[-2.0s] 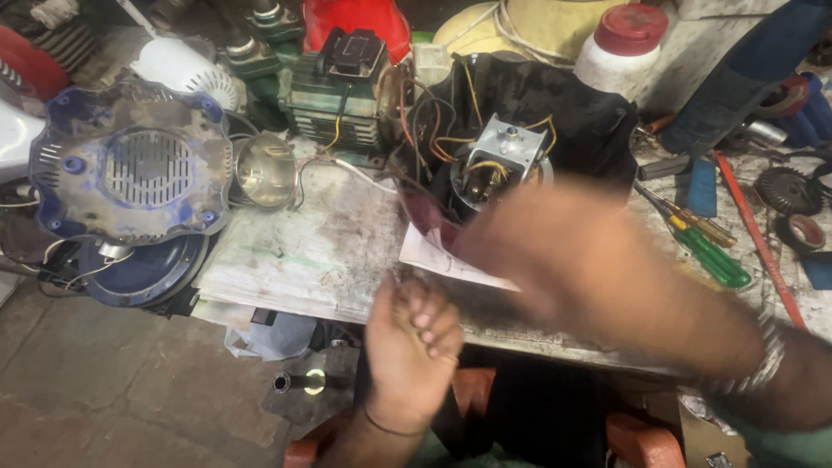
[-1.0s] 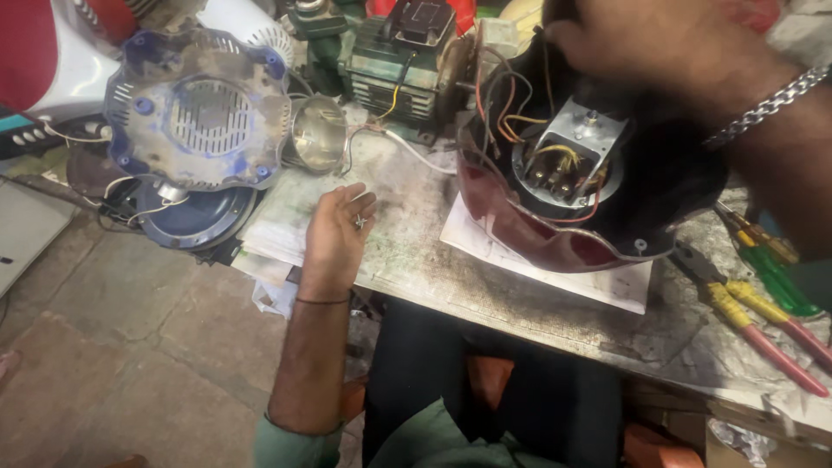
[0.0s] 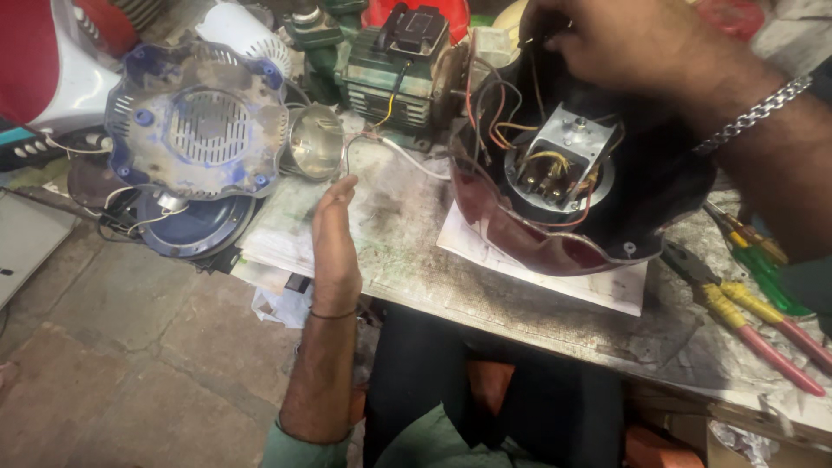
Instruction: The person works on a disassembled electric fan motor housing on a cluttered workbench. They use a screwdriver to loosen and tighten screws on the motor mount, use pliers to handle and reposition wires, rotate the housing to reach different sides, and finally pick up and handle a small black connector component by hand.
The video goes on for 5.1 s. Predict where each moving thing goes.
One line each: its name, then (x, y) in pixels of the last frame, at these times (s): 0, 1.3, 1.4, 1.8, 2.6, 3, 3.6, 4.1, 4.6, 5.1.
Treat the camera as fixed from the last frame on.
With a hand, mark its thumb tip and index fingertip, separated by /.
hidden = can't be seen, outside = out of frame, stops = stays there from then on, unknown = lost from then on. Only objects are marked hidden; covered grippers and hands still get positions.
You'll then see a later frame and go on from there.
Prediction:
maroon and black motor housing: (576, 156) (569, 160) (569, 160) (569, 160) (552, 153) (535, 148) (532, 144) (632, 164) (664, 206) (752, 262)
left hand: (337, 203)/(351, 177) outside/(311, 407) outside/(316, 408) outside/(323, 433) (468, 250)/(418, 97) (457, 250)/(430, 120) (457, 243)/(427, 121) (603, 277)/(520, 147) (627, 337)/(504, 216) (658, 378)/(591, 246)
right hand: (553, 48)/(530, 28) (589, 353)/(561, 316) (542, 378)/(503, 345) (411, 252)/(397, 240) (658, 327)/(672, 311) (683, 332)/(713, 321) (683, 319)/(721, 318) (627, 326)/(758, 246) (660, 329)/(739, 279) (710, 374)/(793, 340)

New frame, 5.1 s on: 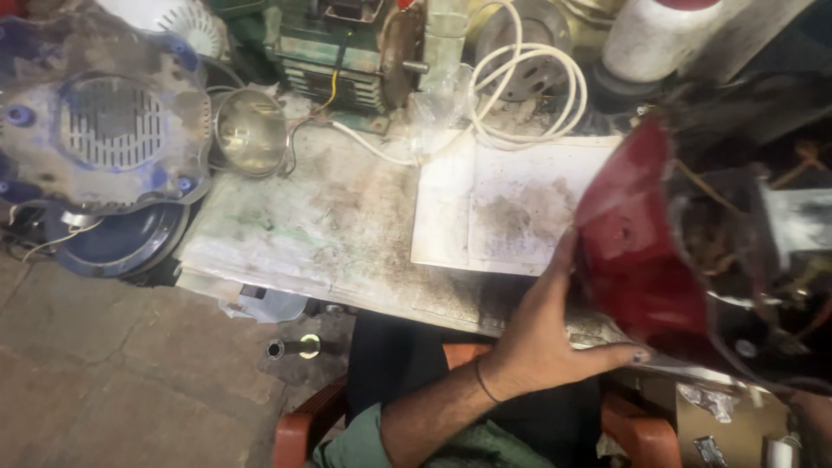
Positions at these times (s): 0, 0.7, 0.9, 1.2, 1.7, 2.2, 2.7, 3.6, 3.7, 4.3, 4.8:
maroon and black motor housing: (728, 234) (697, 221) (673, 237) (583, 165) (563, 167) (497, 147) (504, 145) (544, 152) (556, 145) (547, 146) (459, 119)
left hand: (638, 361)/(566, 228) (534, 350)/(493, 192) (537, 340)/(499, 191) (509, 296)/(464, 164) (489, 298)/(472, 187) (400, 195)/(406, 161) (380, 162)/(398, 120) (438, 246)/(423, 144) (501, 326)/(447, 198) (509, 251)/(479, 170) (482, 240)/(481, 199)
right hand: (687, 350)/(767, 310) (684, 388)/(748, 356) (689, 390)/(756, 357) (630, 295)/(720, 245) (602, 296)/outside (495, 341)/(573, 261) (470, 336)/(558, 255) (561, 272)/(658, 177) (639, 227)/(708, 167) (551, 279)/(722, 172) (797, 270)/outside

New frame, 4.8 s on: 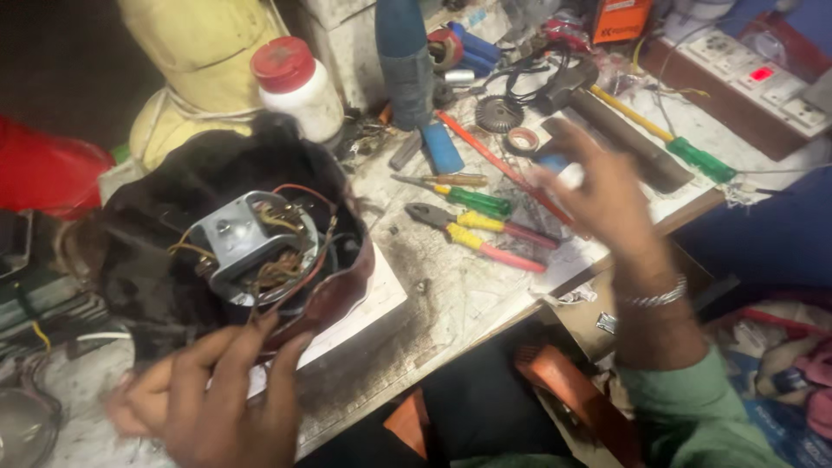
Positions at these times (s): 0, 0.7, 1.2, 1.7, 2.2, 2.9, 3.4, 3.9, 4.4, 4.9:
maroon and black motor housing: (234, 247) (239, 245) (239, 241) (233, 242) (242, 237) (293, 218) stops
wooden-handled hammer: (614, 130) (596, 123) (571, 131) (608, 116) (616, 122) hidden hidden hidden hidden hidden
small round black connector: hidden hidden hidden hidden hidden hidden hidden outside (414, 347) (420, 310)
left hand: (306, 342)/(269, 318) (314, 333)/(279, 321) (301, 349)/(277, 329) (296, 345)/(281, 325) (312, 339)/(299, 313) outside outside outside (421, 394)/(374, 319) (429, 348)/(391, 293)
right hand: (531, 178)/(556, 123) (620, 162)/(627, 148) (567, 194)/(568, 168) (675, 163)/(665, 153) (590, 198)/(583, 169) unknown

